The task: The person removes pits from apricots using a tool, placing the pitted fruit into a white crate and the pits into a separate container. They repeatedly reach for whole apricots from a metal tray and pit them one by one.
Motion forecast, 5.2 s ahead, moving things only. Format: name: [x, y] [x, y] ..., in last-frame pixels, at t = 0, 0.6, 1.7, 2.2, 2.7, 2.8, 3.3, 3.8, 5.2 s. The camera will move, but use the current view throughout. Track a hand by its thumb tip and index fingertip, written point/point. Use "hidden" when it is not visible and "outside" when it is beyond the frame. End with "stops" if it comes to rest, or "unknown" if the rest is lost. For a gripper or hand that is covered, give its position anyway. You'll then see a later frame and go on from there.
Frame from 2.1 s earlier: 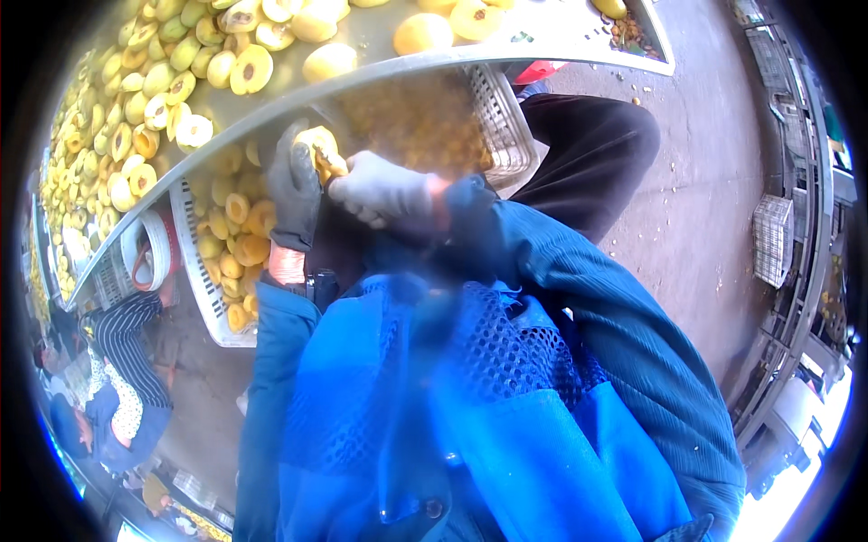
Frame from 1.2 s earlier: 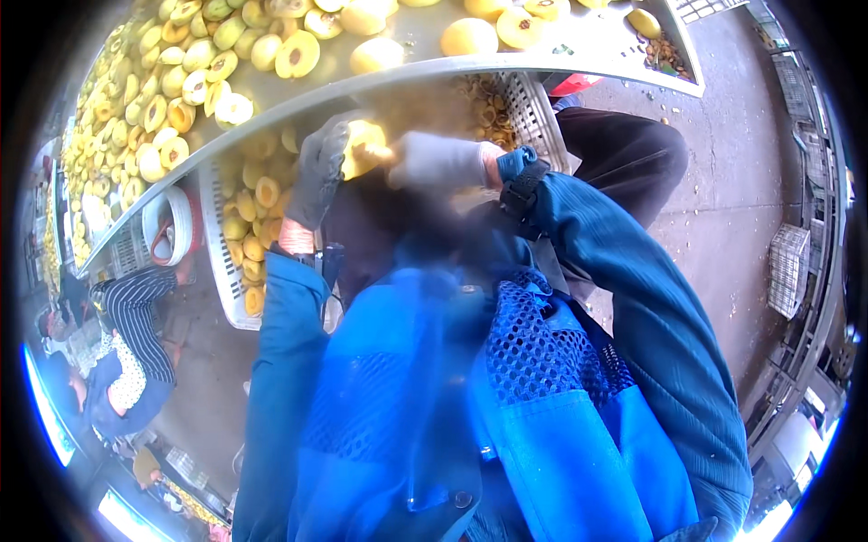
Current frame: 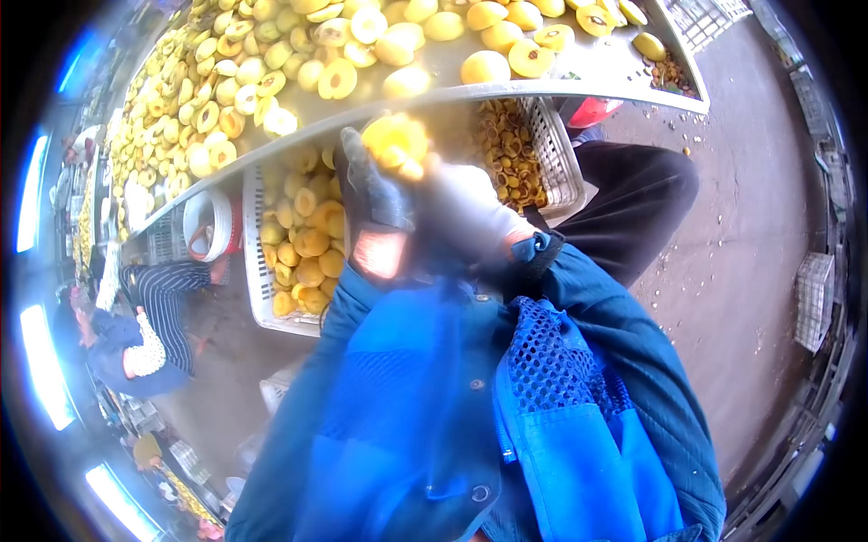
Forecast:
wooden-handled pitting tool: [429, 164] [569, 182] [549, 133] [573, 129] [509, 108] [482, 110] [459, 128] [479, 148] [489, 169]
yellow apricot half: [396, 142] [307, 196] hidden hidden hidden hidden hidden hidden hidden
yellow apricot half: [486, 69] [486, 69] [486, 69] [492, 68] [434, 85] [421, 90] [407, 105] [428, 104] [401, 109]
left hand: [343, 134]/[393, 116] [283, 199]/[296, 183] [364, 141]/[355, 114] [506, 72]/[488, 56] [398, 69]/[442, 58] [426, 90]/[422, 65] [369, 83]/[424, 63] [375, 65]/[425, 55] [342, 93]/[404, 76]
right hand: [416, 201]/[426, 177] [570, 185]/[580, 176] [567, 119]/[571, 137] [588, 137]/[582, 155] [514, 139]/[518, 109] [494, 142]/[495, 109] [467, 168]/[469, 142] [471, 187]/[478, 168] [493, 191]/[496, 186]

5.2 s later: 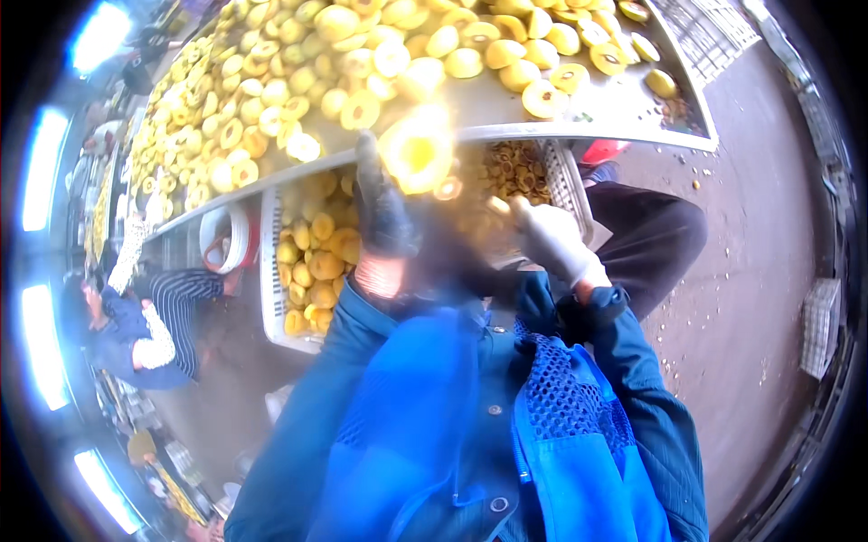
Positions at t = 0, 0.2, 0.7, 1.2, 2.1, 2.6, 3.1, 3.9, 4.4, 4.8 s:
wooden-handled pitting tool: [499, 206] [511, 215] [509, 234] [536, 216] [498, 159] [491, 171] [531, 191] [526, 222] [548, 123] [500, 112]
yellow apricot half: [416, 152] [371, 197] hidden hidden hidden hidden hidden hidden hidden hidden
yellow apricot half: [544, 99] [544, 99] [544, 99] [546, 97] [480, 125] [482, 137] [459, 132] hidden hidden hidden
yellow apricot half: [505, 54] [505, 54] [505, 54] [505, 54] [505, 54] [505, 54] [505, 54] [507, 52] [486, 88] [442, 162]
left hand: [361, 133]/[420, 116] [329, 185]/[371, 162] [364, 143]/[352, 125] [558, 114]/[557, 84] [438, 100]/[462, 84] [478, 115]/[486, 100] [436, 97]/[480, 101] [501, 72]/[516, 38] [474, 103]/[475, 64] [447, 167]/[425, 128]
right hand: [502, 228]/[506, 222] [513, 228]/[521, 220] [511, 246]/[521, 235] [533, 234]/[536, 215] [510, 187]/[506, 172] [506, 218]/[503, 199] [566, 238]/[535, 234] [521, 237]/[533, 230] [531, 133]/[517, 129] [493, 146]/[491, 126]

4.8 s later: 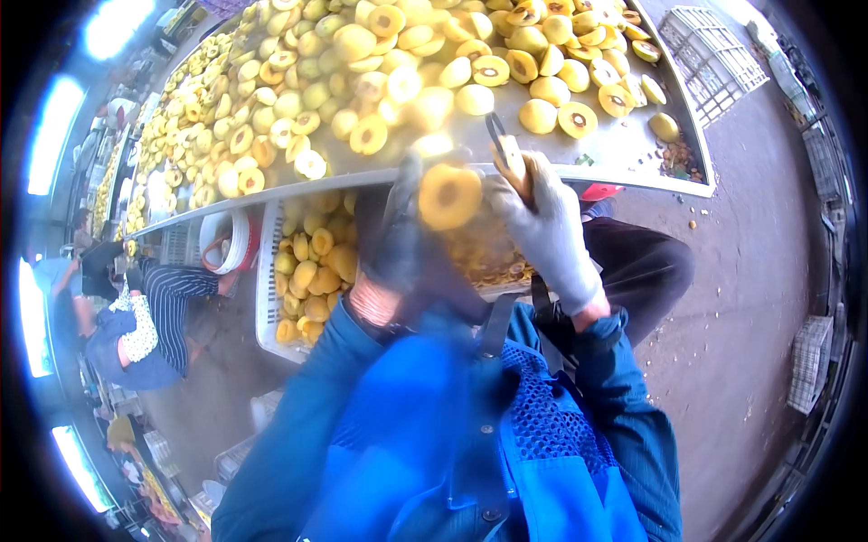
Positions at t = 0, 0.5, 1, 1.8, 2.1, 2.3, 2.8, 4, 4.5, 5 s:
wooden-handled pitting tool: [510, 156] [468, 211] [460, 213] [468, 257] [480, 223] [503, 253] [496, 246] [461, 187] [462, 195] [483, 214]
yellow apricot half: [449, 196] [452, 188] [460, 185] [475, 220] [409, 186] [342, 232] hidden hidden hidden hidden
yellow apricot half: [538, 117] [538, 117] [538, 117] [538, 117] [538, 117] [538, 117] [533, 105] [444, 165] [455, 156] [470, 186]
left hand: [452, 202]/[436, 161] [435, 187]/[438, 157] [433, 160]/[453, 142] [458, 167]/[489, 148] [388, 174]/[403, 147] [308, 213]/[333, 195] [535, 132]/[535, 105] [413, 152]/[441, 129] [452, 163]/[455, 138] [458, 187]/[475, 150]
right hand: [499, 189]/[500, 168] [452, 260]/[465, 219] [441, 242]/[459, 224] [457, 284]/[447, 276] [475, 249]/[477, 235] [506, 265]/[505, 256] [500, 258]/[506, 253] [459, 213]/[459, 181] [457, 231]/[450, 180] [484, 227]/[473, 227]

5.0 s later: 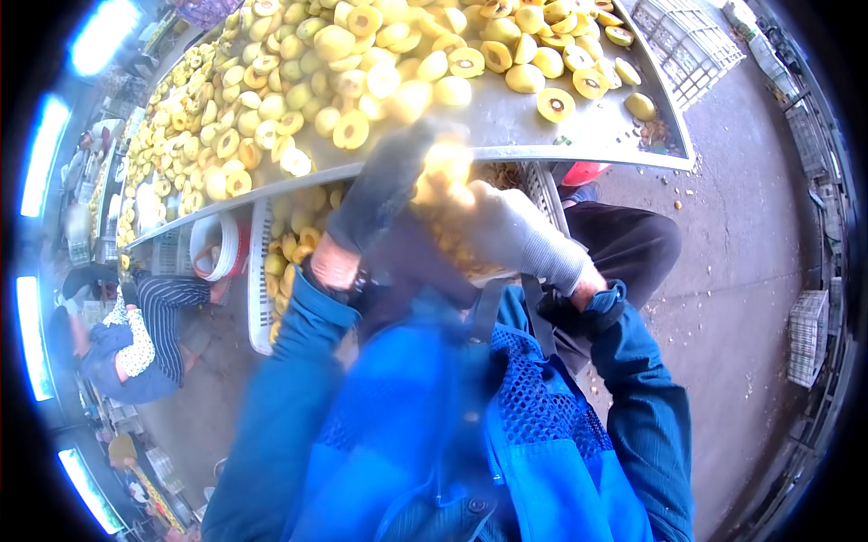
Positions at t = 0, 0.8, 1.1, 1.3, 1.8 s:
wooden-handled pitting tool: [460, 195] [437, 226] [428, 224] [477, 201] [455, 198]
yellow apricot half: [445, 168] [431, 181] [398, 185] [375, 189] [331, 185]
left hand: [432, 169]/[446, 132] [438, 162]/[449, 144] [372, 167]/[422, 159] [342, 177]/[390, 161] [291, 182]/[359, 135]
right hand: [461, 207]/[451, 209] [428, 256]/[420, 236] [418, 261]/[422, 223] [461, 226]/[465, 219] [412, 227]/[423, 167]

